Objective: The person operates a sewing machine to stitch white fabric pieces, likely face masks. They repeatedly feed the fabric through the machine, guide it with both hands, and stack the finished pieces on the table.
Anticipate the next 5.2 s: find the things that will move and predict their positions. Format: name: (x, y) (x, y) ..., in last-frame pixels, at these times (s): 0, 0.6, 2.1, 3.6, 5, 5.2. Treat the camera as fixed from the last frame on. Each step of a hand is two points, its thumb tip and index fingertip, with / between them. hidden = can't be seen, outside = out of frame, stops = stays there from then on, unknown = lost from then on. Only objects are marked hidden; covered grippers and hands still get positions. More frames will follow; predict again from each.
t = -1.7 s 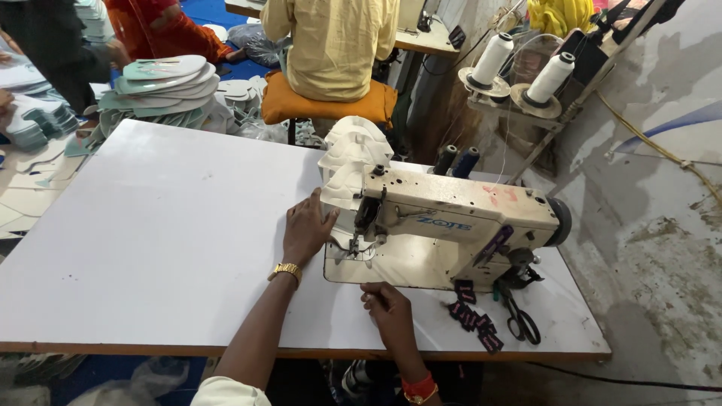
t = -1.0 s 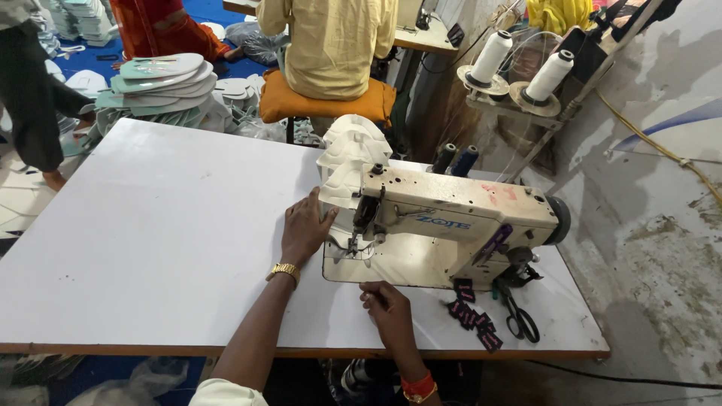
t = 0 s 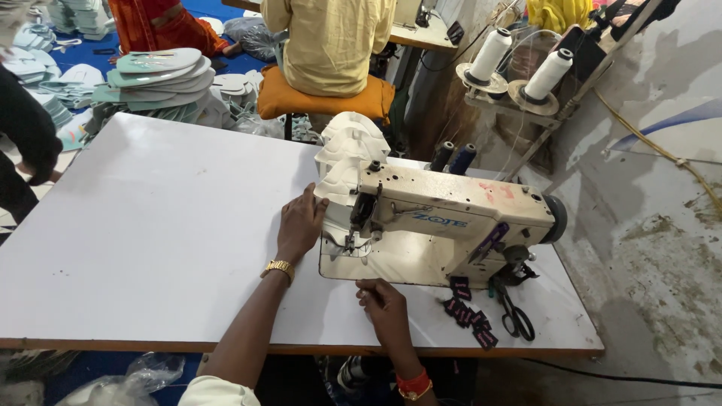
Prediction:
stack of white shoe uppers: hidden (17, 55) (155, 142) (125, 134) (147, 107) (147, 107)
white fabric shoe upper: hidden hidden (194, 159) (142, 160) (177, 153) (166, 158)
left hand: (325, 199)/(312, 185) (319, 196)/(308, 183) (200, 200)/(167, 148) (26, 162)/(35, 152) (164, 176)/(124, 171) (147, 174)/(117, 175)
right hand: (362, 292)/(356, 285) (365, 292)/(359, 283) (367, 289)/(362, 281) (196, 197)/(244, 151) (341, 305)/(347, 272) (361, 301)/(369, 275)

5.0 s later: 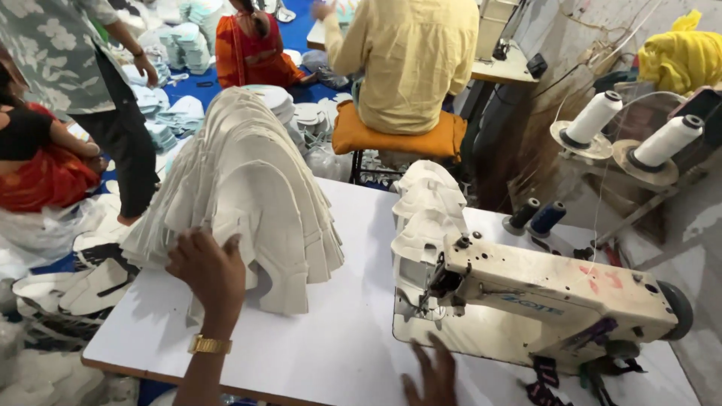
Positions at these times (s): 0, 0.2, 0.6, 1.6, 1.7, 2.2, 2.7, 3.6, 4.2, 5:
white fabric shoe upper: (254, 214) (243, 220) (256, 188) (427, 257) (426, 258) (437, 311) (431, 319) (423, 303) (420, 306) (413, 297)
left hand: (241, 236)/(207, 233) (226, 236)/(201, 237) (230, 219)/(211, 212) (409, 242)/(408, 216) (408, 246)/(409, 219) (393, 331)/(414, 319) (422, 359)/(425, 350) (405, 315)/(416, 310) (407, 317)/(416, 319) (403, 309)/(413, 311)
right hand: (402, 375)/(410, 340) (424, 373)/(434, 345) (420, 380)/(425, 352) (471, 316)/(477, 303) (475, 323)/(477, 304) (486, 374)/(468, 353) (451, 361)/(440, 343) (456, 324)/(438, 316) (452, 325)/(435, 318) (449, 318)/(459, 318)

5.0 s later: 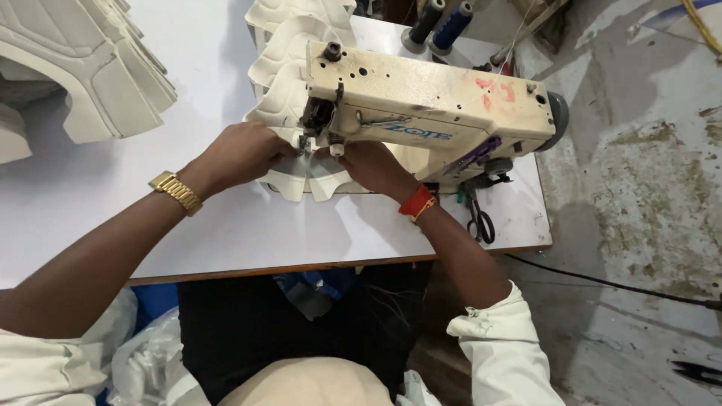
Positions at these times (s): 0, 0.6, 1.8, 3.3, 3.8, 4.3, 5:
white fabric shoe upper: (293, 141) (293, 133) (295, 98) (257, 65) stops
white fabric shoe upper: (51, 62) (51, 62) (51, 62) outside (271, 31) (302, 185) (293, 174)
left hand: (278, 157)/(291, 158) (274, 151)/(289, 156) (273, 111)/(281, 104) outside outside (226, 158)/(251, 141) (271, 209)/(277, 196)
right hand: (339, 162)/(351, 162) (350, 156)/(356, 158) (359, 143)/(359, 137) (337, 207)/(345, 179) (357, 175)/(387, 145) (363, 213)/(343, 191) (331, 195)/(316, 170)

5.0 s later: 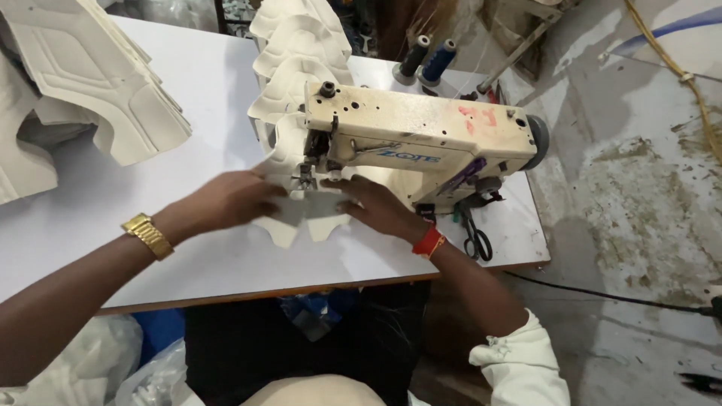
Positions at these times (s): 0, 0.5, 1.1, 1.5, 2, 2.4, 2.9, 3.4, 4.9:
white fabric shoe upper: (299, 192) (300, 188) (297, 181) (293, 167) (296, 158) (295, 144) (296, 132) (295, 118) hidden
white fabric shoe upper: (62, 85) (62, 85) (62, 85) (62, 85) (62, 85) (62, 85) (62, 85) (62, 85) (282, 131)
left hand: (281, 222)/(285, 210) (283, 199)/(295, 182) (279, 194)/(292, 181) (279, 183)/(288, 173) (278, 175)/(283, 166) (281, 161)/(284, 151) (279, 148)/(282, 137) (277, 145)/(282, 129) (267, 97)/(258, 66)
right hand: (335, 208)/(320, 185) (339, 204)/(318, 196) (338, 198)/(316, 191) (342, 189)/(314, 182) (344, 183)/(352, 181) (346, 181)/(350, 181) (341, 174)/(343, 162) (340, 170)/(339, 156) (350, 182)/(365, 158)

